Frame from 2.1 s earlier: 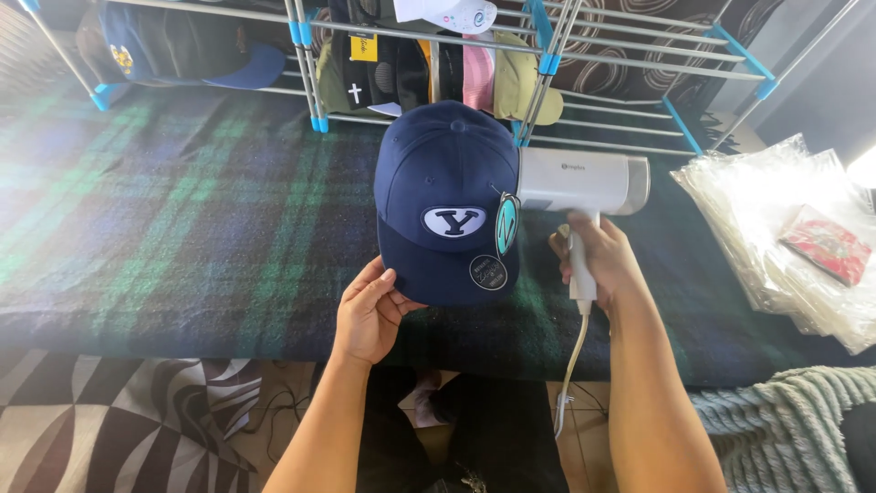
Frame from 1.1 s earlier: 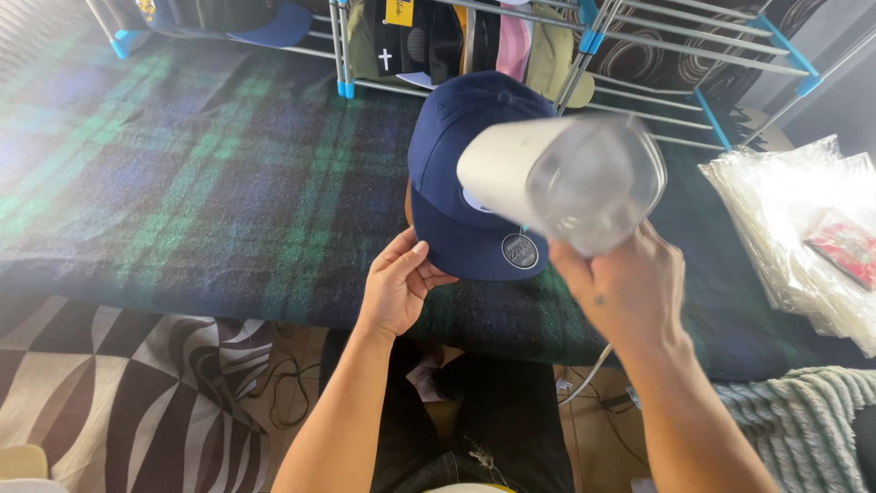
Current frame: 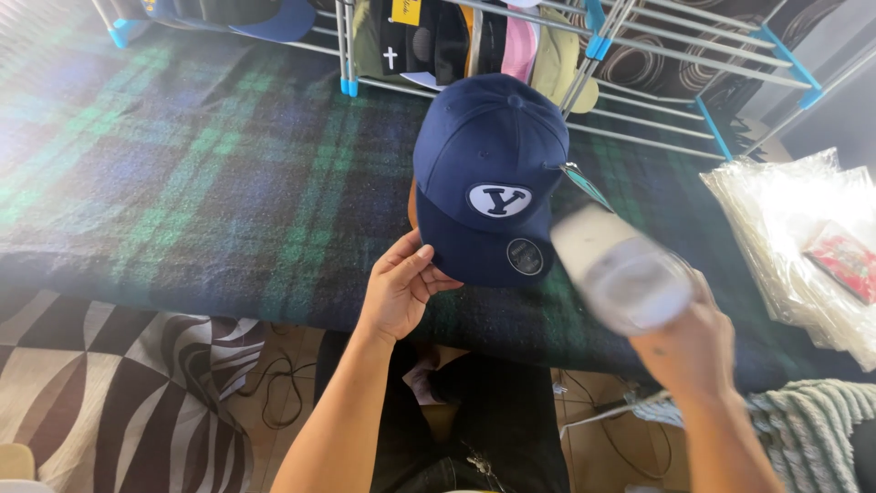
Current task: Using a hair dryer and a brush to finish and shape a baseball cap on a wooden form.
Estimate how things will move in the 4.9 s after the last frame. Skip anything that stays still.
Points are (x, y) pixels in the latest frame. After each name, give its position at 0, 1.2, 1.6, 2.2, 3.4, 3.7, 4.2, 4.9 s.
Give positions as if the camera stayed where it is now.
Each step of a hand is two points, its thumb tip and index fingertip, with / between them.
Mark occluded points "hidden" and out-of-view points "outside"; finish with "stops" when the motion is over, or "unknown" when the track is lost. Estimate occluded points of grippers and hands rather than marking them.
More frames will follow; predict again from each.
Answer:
navy baseball cap with Y logo: (489, 179) (467, 192) (500, 163) (492, 180) stops
white hair dryer: (619, 271) (370, 42) (292, 150) (623, 36) (668, 214) (783, 233) (724, 251) (733, 251)
wooden brush: (625, 259) (625, 259) (625, 259) (625, 259) (625, 259) (625, 259) (625, 259) (644, 265)
left hand: (427, 248)/(440, 224) (430, 249)/(439, 224) (430, 257)/(434, 245) (431, 249)/(444, 223) (428, 250)/(438, 224) stops
right hand: (630, 318)/(644, 290) (417, 22)/outside (349, 179)/(354, 178) (627, 103)/(627, 78) (656, 252)/(658, 242) (750, 261)/(764, 257) (716, 265)/(715, 288) (627, 287)/(639, 276)

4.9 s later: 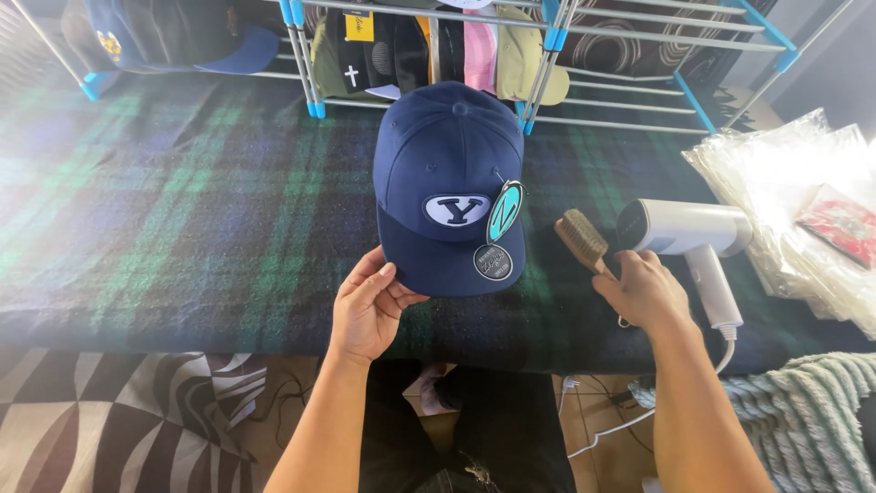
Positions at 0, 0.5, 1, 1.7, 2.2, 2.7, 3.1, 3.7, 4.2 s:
navy baseball cap with Y logo: (449, 189) (449, 188) (445, 191) (447, 188) (446, 186) (440, 187) (445, 184) (440, 158) (454, 178)
wooden brush: (594, 260) (611, 140) (578, 177) (563, 164) (576, 151) (440, 165) (373, 266) (306, 232) (298, 174)
left hand: (387, 268)/(396, 244) (388, 267)/(398, 242) (387, 265)/(396, 241) (385, 265)/(393, 242) (387, 266)/(395, 244) (389, 263)/(398, 241) (393, 263)/(398, 248) (395, 270)/(397, 244) (395, 284)/(397, 239)
right hand: (602, 278)/(616, 265) (613, 181)/(633, 168) (597, 200)/(592, 182) (570, 182)/(570, 169) (579, 184)/(573, 169) (472, 232)/(463, 211) (431, 261)/(421, 237) (362, 229)/(376, 234) (360, 173)/(364, 174)

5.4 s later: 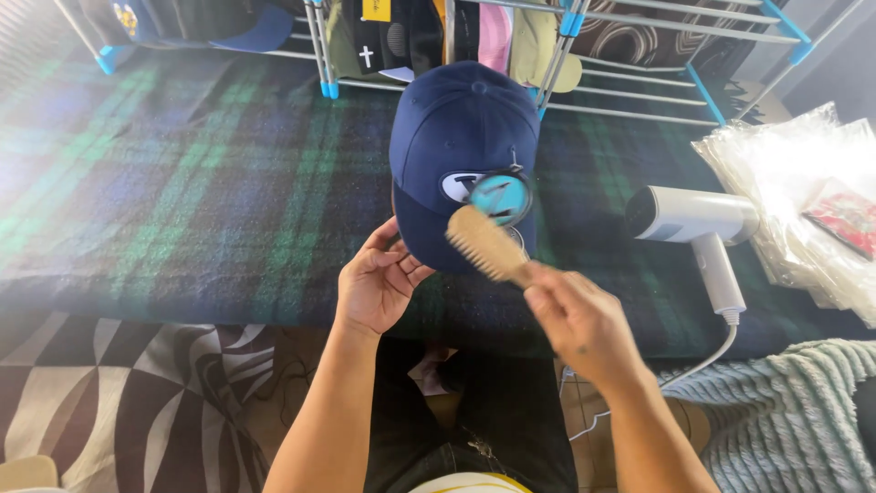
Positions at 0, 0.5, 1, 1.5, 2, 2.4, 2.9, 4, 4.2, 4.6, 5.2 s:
wooden brush: (504, 259) (619, 236) (561, 258) (591, 203) (578, 178) (558, 145) (532, 74) (432, 48) (464, 62) (348, 103) (381, 221)
left hand: (394, 260)/(400, 222) (439, 222)/(444, 178) (526, 135)/(515, 142) (499, 115)/(479, 124) (476, 167)/(475, 159) (416, 235)/(413, 200) (386, 248)/(382, 225) (430, 77)/(425, 47) (439, 70)/(453, 60) (333, 121)/(339, 109) (382, 252)/(365, 218)
right hand: (538, 287)/(537, 282) (627, 267)/(630, 250) (568, 293)/(575, 268) (614, 232)/(609, 208) (589, 221)/(591, 200) (582, 189)/(576, 170) (555, 100)/(550, 91) (531, 224)/(534, 202) (585, 224)/(581, 215) (575, 232)/(574, 225) (570, 237)/(567, 228)

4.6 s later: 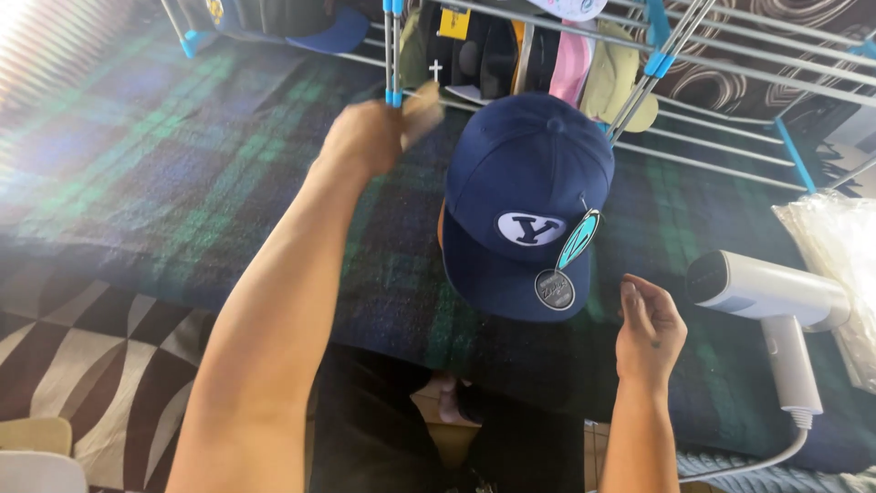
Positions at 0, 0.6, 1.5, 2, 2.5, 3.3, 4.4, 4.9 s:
navy baseball cap with Y logo: (526, 207) (526, 207) (526, 207) (526, 207) (526, 207) (531, 203) (537, 232) (546, 270)
wooden brush: (415, 118) (432, 258) (439, 308) (736, 286) (666, 253) (681, 270) stops
left hand: (395, 133)/(403, 121) (423, 279)/(412, 240) (411, 326)/(406, 300) (599, 413)/(595, 371) (393, 285)/(396, 273) (450, 234)/(452, 230) (430, 265)/(441, 256) (437, 278)/(445, 271)
right hand: (631, 287)/(631, 280) (625, 292)/(623, 281) (593, 347)/(588, 345) (671, 334)/(673, 327) (665, 271)/(665, 275) (597, 269)/(595, 253) (608, 314)/(617, 286) (629, 319)/(646, 293)

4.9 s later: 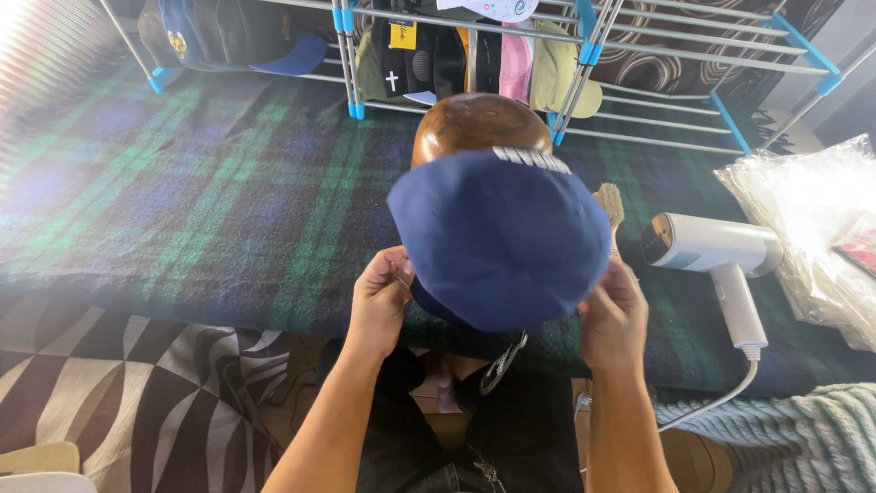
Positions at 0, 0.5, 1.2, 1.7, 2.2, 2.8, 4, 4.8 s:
navy baseball cap with Y logo: (498, 240) (496, 281) (486, 290) (494, 318) (481, 343) (496, 321) (468, 349) (470, 279)
left hand: (408, 263)/(415, 256) (415, 293)/(419, 280) (413, 333)/(402, 284) (429, 376)/(443, 342) (420, 381)/(421, 396) (438, 347)/(444, 365) (384, 302)/(396, 292) (359, 278)/(373, 255)
right hand: (580, 277)/(592, 253) (544, 373)/(598, 284) (524, 376)/(556, 297) (532, 393)/(533, 335) (537, 408)/(523, 381) (564, 364)/(517, 347) (561, 337)/(555, 291) (563, 295)/(557, 267)

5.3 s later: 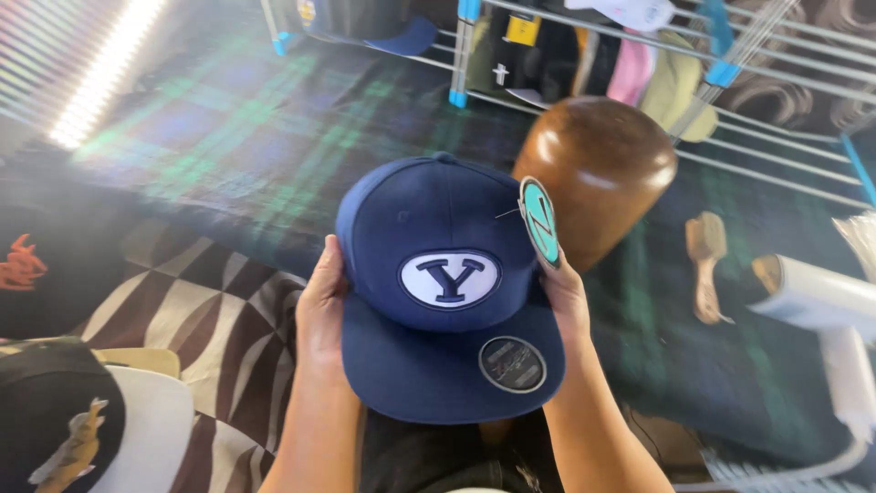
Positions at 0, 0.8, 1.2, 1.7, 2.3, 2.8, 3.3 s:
navy baseball cap with Y logo: (446, 285) (333, 26) (367, 34) (395, 20) (417, 29) (406, 28) (408, 34)
left hand: (341, 244)/(356, 230) (278, 39)/(278, 35) (318, 53)/(318, 47) (334, 63)/(324, 56) (343, 74)/(343, 67) stops
right hand: (538, 244)/(528, 224) (387, 73)/(390, 66) (409, 74)/(424, 70) (432, 42)/(450, 56) (434, 77)/(454, 50) (442, 67)/(454, 65) (450, 69)/(454, 67)

